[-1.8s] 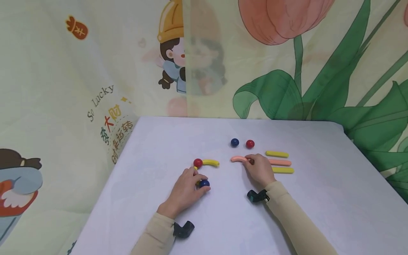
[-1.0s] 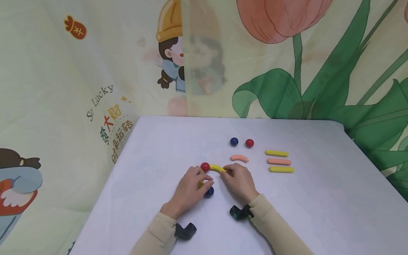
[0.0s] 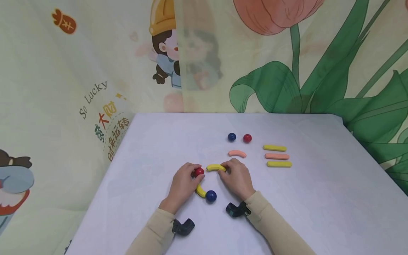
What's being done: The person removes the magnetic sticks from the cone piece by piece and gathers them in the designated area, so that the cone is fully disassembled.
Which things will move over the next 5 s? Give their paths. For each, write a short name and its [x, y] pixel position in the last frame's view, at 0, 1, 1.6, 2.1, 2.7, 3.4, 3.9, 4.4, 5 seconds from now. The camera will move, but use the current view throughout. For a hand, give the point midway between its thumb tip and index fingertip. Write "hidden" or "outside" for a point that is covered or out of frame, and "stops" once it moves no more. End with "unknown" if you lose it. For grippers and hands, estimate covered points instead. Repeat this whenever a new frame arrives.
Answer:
curved yellow magnetic stick: [216, 167] [238, 161] stops
curved yellow magnetic stick: [200, 190] [200, 190] [200, 190] [195, 184] stops
blue magnetic ball: [211, 196] [211, 196] [207, 190] [209, 188] [238, 158] [255, 130] [239, 132] [239, 134] [239, 136]
left hand: [201, 172] [196, 170] [193, 169] [196, 169] stops
right hand: [219, 170] [241, 163] [206, 184] [204, 189] [235, 158] [254, 131] [238, 132] [238, 134] [241, 131]

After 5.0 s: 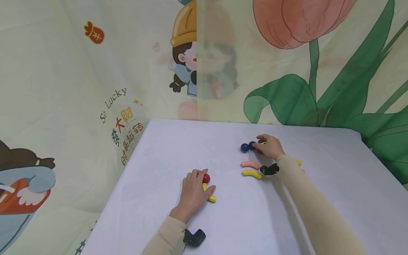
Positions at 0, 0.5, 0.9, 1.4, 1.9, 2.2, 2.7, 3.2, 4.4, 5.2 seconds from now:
curved yellow magnetic stick: [207, 192] [207, 193] [210, 195] [206, 192] [206, 191] [206, 191] [206, 190] [206, 190] [207, 190] [217, 188]
red magnetic ball: [206, 178] [206, 178] [215, 181] [217, 184] [237, 165] [262, 150] [272, 146] stops
left hand: [210, 179] [209, 177] [214, 180] [212, 189] [211, 190] [211, 190] [212, 189] [212, 189] [213, 188] [214, 175]
right hand: [255, 142] [243, 156] [216, 180] [214, 185] [235, 165] [260, 150] [271, 147] [270, 149] [257, 160] [217, 192]

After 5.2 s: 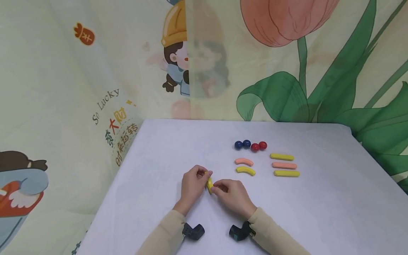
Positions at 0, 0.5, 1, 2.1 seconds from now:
curved yellow magnetic stick: [210, 185] [220, 176] [222, 176] [247, 180]
left hand: [208, 173] [216, 168] [214, 169] [196, 162]
right hand: [211, 189] [220, 181] [221, 181] [252, 184]

